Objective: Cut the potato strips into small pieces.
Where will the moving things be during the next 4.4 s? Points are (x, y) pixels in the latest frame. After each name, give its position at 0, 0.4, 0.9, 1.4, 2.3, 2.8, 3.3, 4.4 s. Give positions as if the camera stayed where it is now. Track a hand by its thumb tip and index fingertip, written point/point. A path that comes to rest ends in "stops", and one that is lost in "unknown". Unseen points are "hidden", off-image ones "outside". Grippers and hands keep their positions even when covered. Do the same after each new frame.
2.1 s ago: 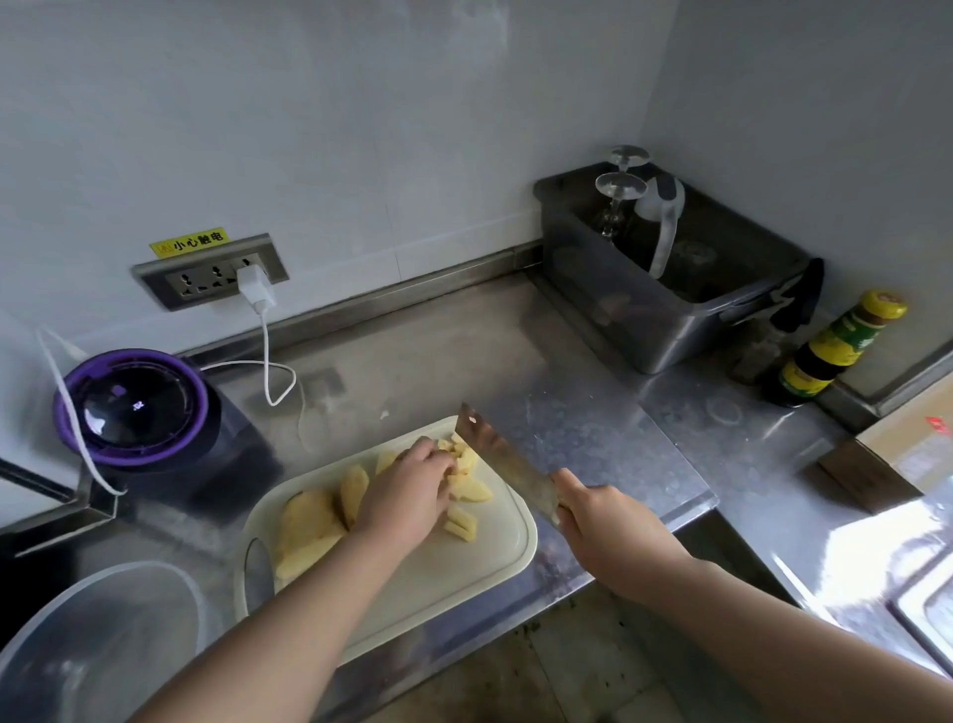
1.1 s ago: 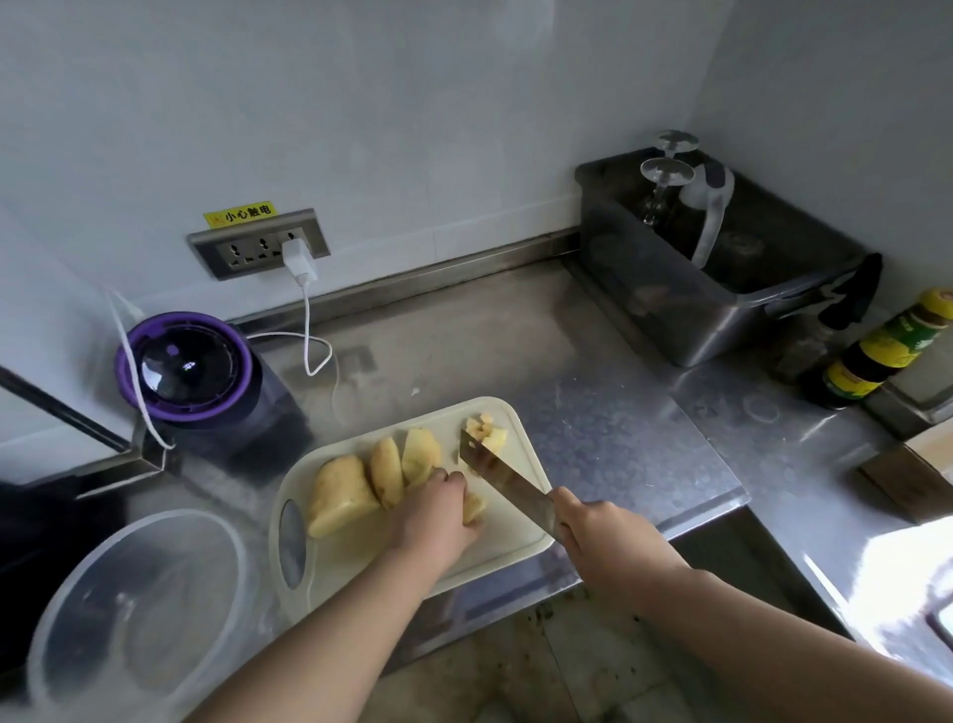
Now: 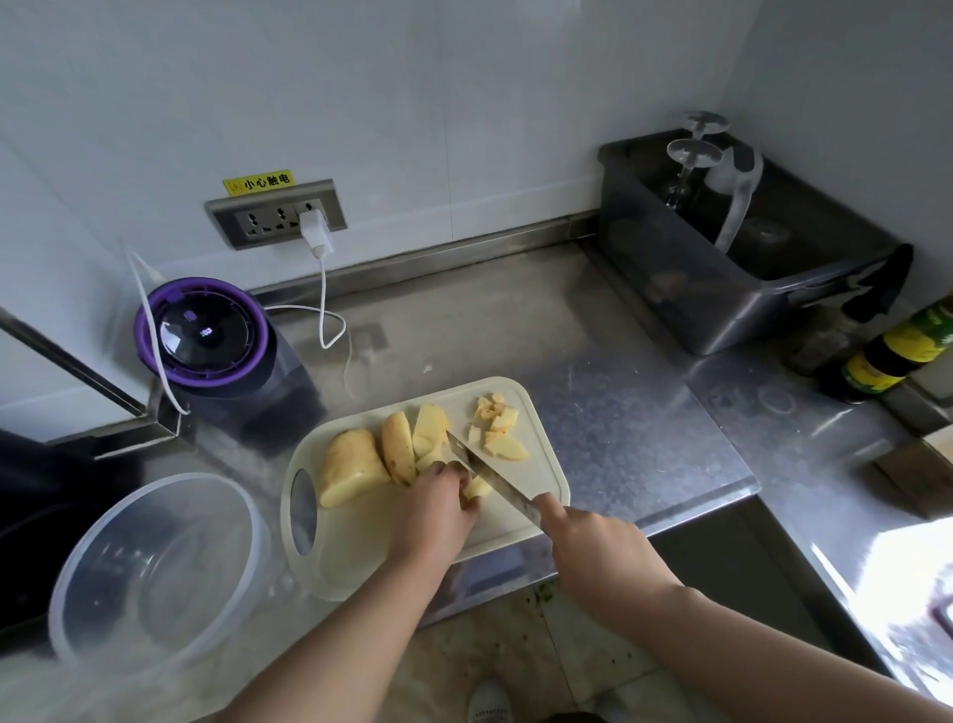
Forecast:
steel cleaver: (502, 486) (499, 493) (496, 499) (532, 453) (515, 437) (523, 420) (524, 420) (522, 439)
bunch of potato strips: (474, 487) (471, 490) (468, 490) (489, 465) (484, 448) stops
long potato slice: (430, 425) (430, 425) (430, 425) (430, 425) (430, 425) (431, 416) (431, 420) (459, 497)
left hand: (478, 485)/(468, 474) (481, 482)/(469, 470) (469, 483)/(464, 467) (480, 459)/(479, 443) (455, 463)/(424, 437) (423, 395)/(428, 391) (430, 417)/(439, 394) (468, 497)/(472, 464)
right hand: (572, 535)/(535, 498) (565, 552)/(531, 512) (558, 556)/(524, 513) (581, 486)/(570, 477) (562, 445)/(549, 445) (567, 435)/(559, 435) (566, 434)/(553, 426) (569, 456)/(564, 455)

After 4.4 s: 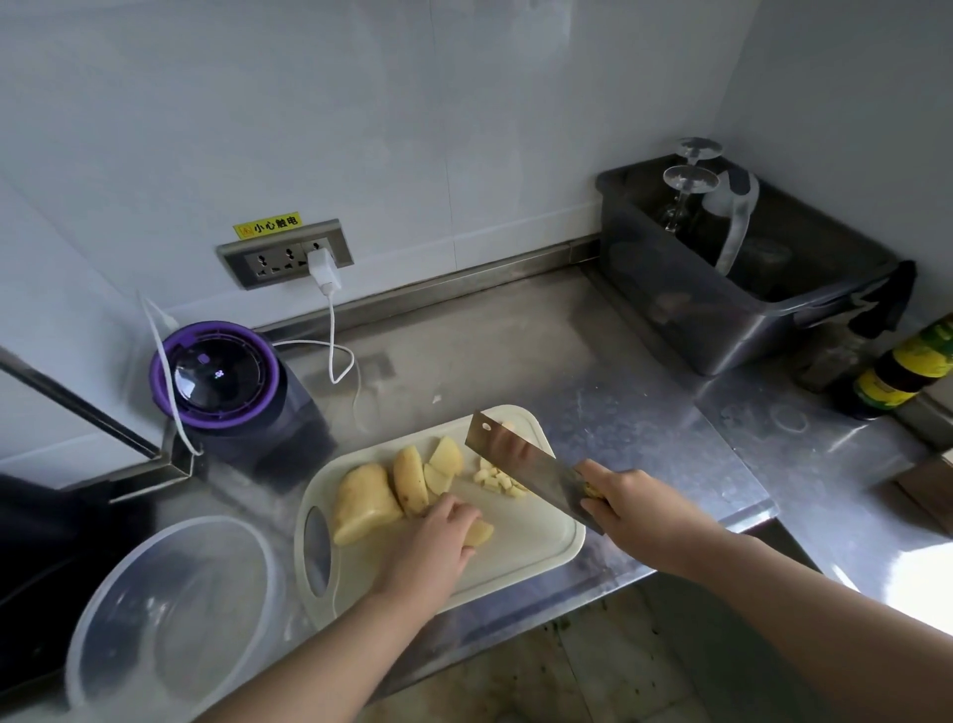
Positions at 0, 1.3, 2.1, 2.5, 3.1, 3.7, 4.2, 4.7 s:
steel cleaver: (535, 471) (540, 469) (537, 472) (533, 474) (532, 500) (512, 524) stops
small potato slice: (436, 479) (458, 478) hidden hidden hidden hidden hidden hidden
left hand: (482, 531)/(486, 496) (464, 499)/(471, 495) (475, 529)/(479, 497) (475, 517)/(481, 495) (489, 529)/(481, 481) (476, 534)/(463, 514) (476, 524)/(465, 491) (486, 522)/(465, 496)
right hand: (583, 487)/(578, 486) (584, 487)/(573, 478) (581, 492)/(569, 478) (578, 493)/(564, 477) (581, 518)/(568, 511) (564, 569)/(545, 540) (568, 581)/(539, 547) (568, 581)/(535, 544)

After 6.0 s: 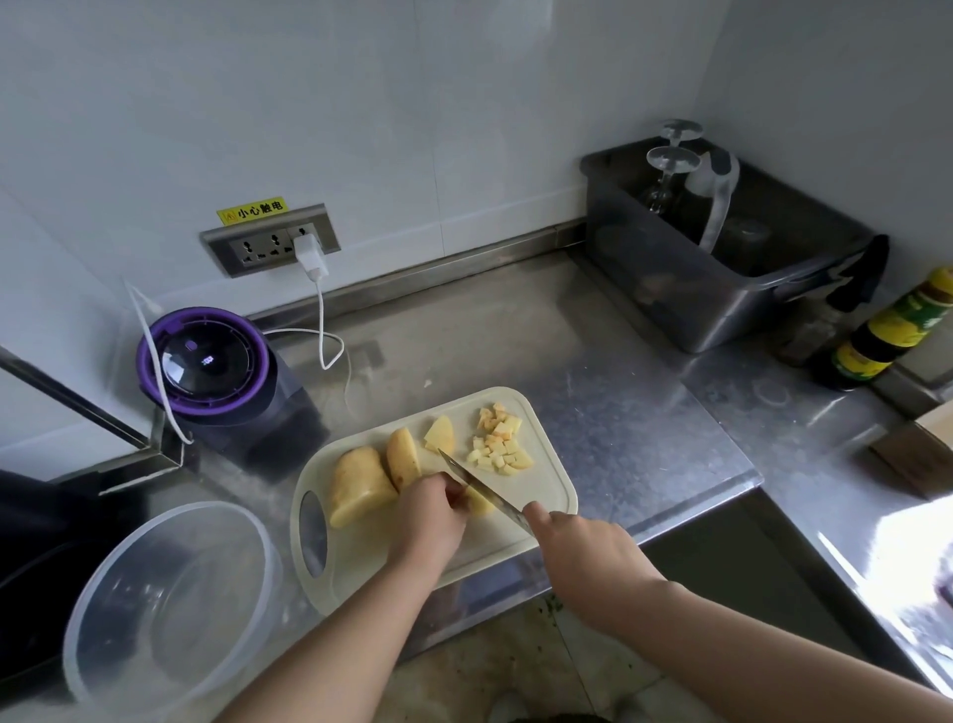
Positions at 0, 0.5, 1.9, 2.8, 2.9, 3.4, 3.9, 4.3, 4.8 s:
steel cleaver: (494, 496) (488, 499) (484, 498) (477, 509) (483, 502) (521, 467) (548, 460) (572, 454) (560, 491)
long potato slice: (475, 501) (473, 501) (469, 502) (469, 500) (467, 501) (474, 501) (480, 502) (496, 497) (515, 490)
left hand: (463, 489)/(462, 486) (462, 492)/(459, 484) (451, 493)/(457, 487) (448, 498)/(451, 492) (459, 503)/(455, 487) (483, 519)/(465, 491) (491, 530)/(480, 514) (530, 480)/(516, 464) (522, 488)/(505, 471)
right hand: (563, 546)/(524, 502) (561, 549)/(524, 516) (543, 558)/(513, 514) (522, 573)/(501, 514) (532, 562)/(505, 513) (578, 522)/(550, 482) (593, 502)/(584, 488) (611, 493)/(612, 487) (642, 534)/(603, 510)

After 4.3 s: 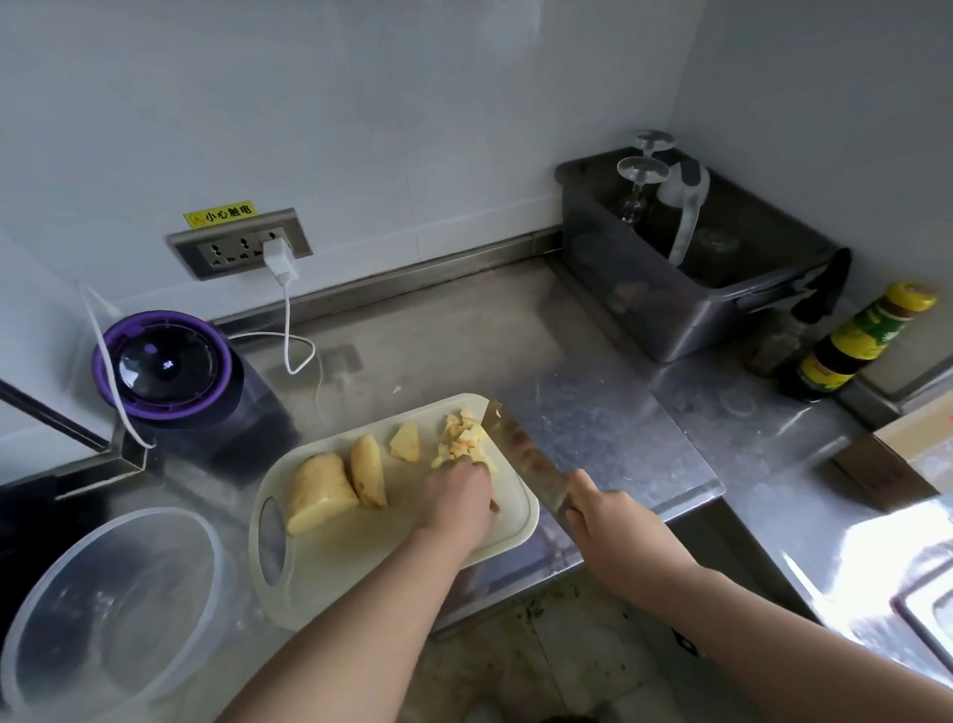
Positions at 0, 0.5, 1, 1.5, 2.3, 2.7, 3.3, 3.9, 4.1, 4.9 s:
steel cleaver: (532, 464) (520, 500) (513, 510) (513, 515) (511, 504) (497, 507) (488, 491) (467, 506) (464, 509) (443, 520)
long potato slice: (458, 505) (480, 498) (477, 499) (474, 497) (441, 505) (444, 502) (433, 517) (433, 510) (430, 514) (422, 520)
left hand: (493, 489)/(481, 472) (485, 496)/(470, 478) (483, 491)/(466, 476) (477, 494)/(461, 478) (440, 515)/(446, 468) (456, 507)/(432, 471) (418, 516)/(431, 489) (439, 511)/(427, 495) (440, 511)/(424, 498) (438, 513)/(422, 505)
right hand: (568, 504)/(569, 498) (599, 544)/(562, 520) (596, 560)/(549, 525) (584, 557)/(544, 527) (578, 530)/(555, 514) (549, 547)/(533, 524) (534, 515)/(521, 500) (519, 558)/(498, 522) (515, 560)/(494, 526) (503, 581)/(475, 537)

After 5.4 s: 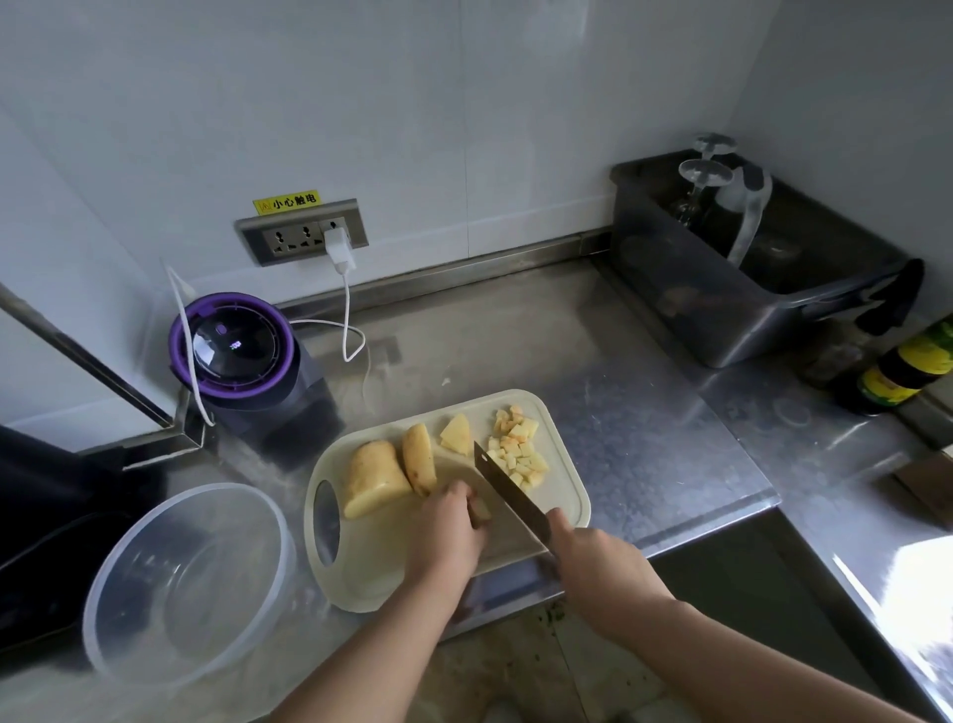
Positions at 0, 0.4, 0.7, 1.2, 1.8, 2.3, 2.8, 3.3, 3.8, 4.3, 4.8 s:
steel cleaver: (517, 498) (550, 464) (545, 460) (549, 443) (529, 476) (523, 510) (517, 511) (508, 506) (503, 512) stops
long potato slice: (478, 508) (508, 473) (515, 475) (515, 475) hidden hidden hidden hidden hidden hidden hidden
triangular potato slice: (456, 435) (456, 435) (458, 433) (458, 438) (470, 518) (476, 504) (480, 502) (478, 503) stops
left hand: (483, 506)/(473, 485) (506, 484)/(491, 455) (444, 416)/(458, 399) (447, 433)/(458, 405) (477, 526)/(470, 491) (474, 509)/(467, 485) (477, 505)/(467, 483) (475, 498)/(470, 490) (472, 498)/(469, 491) (467, 499)/(470, 490) (464, 504)/(462, 496)
right hand: (562, 562)/(545, 517) (593, 500)/(581, 479) (592, 489)/(578, 480) (589, 470)/(576, 456) (571, 505)/(559, 490) (572, 556)/(555, 528) (577, 564)/(548, 532) (572, 562)/(539, 524) (570, 568)/(534, 521) (555, 566)/(530, 521) (564, 573)/(528, 528)

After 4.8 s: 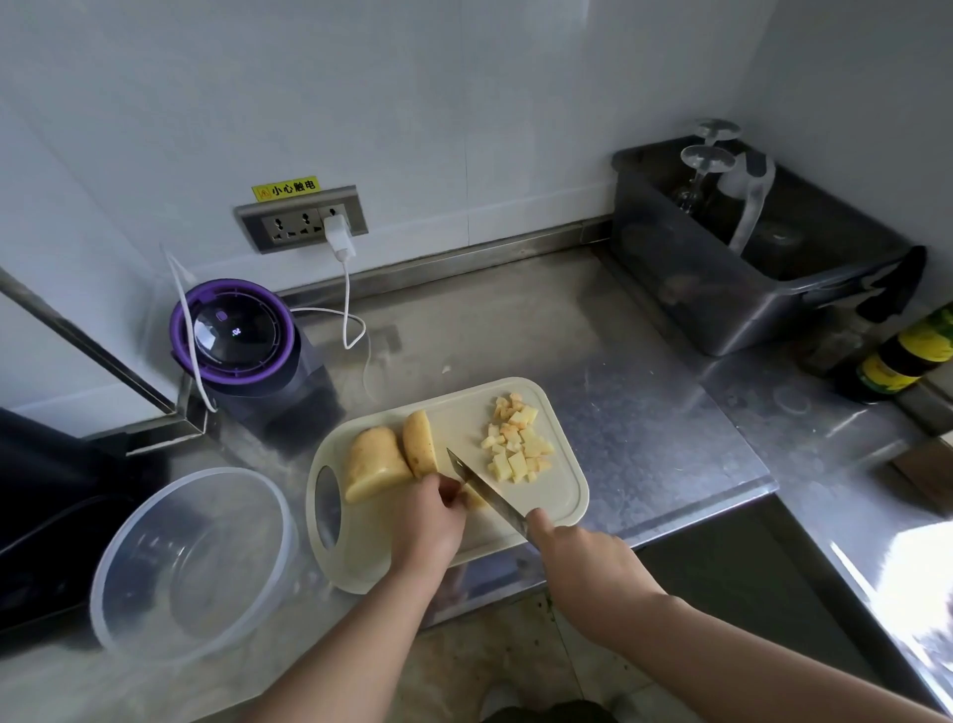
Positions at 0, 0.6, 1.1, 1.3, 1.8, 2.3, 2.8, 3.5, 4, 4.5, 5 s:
steel cleaver: (496, 499) (492, 495) (490, 504) (488, 506) (495, 496) (534, 461) (527, 473) (500, 514) (481, 516) (475, 529) (498, 483)
triangular potato slice: (472, 493) (467, 495) (474, 491) (472, 492) (465, 497) (479, 492) (479, 496) (457, 510) stops
left hand: (462, 490)/(461, 483) (458, 490)/(459, 485) (459, 489)/(457, 485) (460, 490)/(458, 488) (456, 489)/(458, 486) (483, 498)/(464, 457) (475, 513)/(467, 494) (460, 518)/(452, 505) (460, 513)/(449, 506) (452, 510)/(443, 508) (466, 515)/(447, 494)
right hand: (561, 557)/(526, 513) (553, 558)/(526, 526) (547, 569)/(518, 530) (541, 572)/(513, 522) (550, 554)/(524, 516) (581, 511)/(562, 470) (577, 524)/(555, 485) (565, 565)/(534, 536) (561, 569)/(520, 536) (535, 581)/(503, 536) (559, 542)/(529, 498)

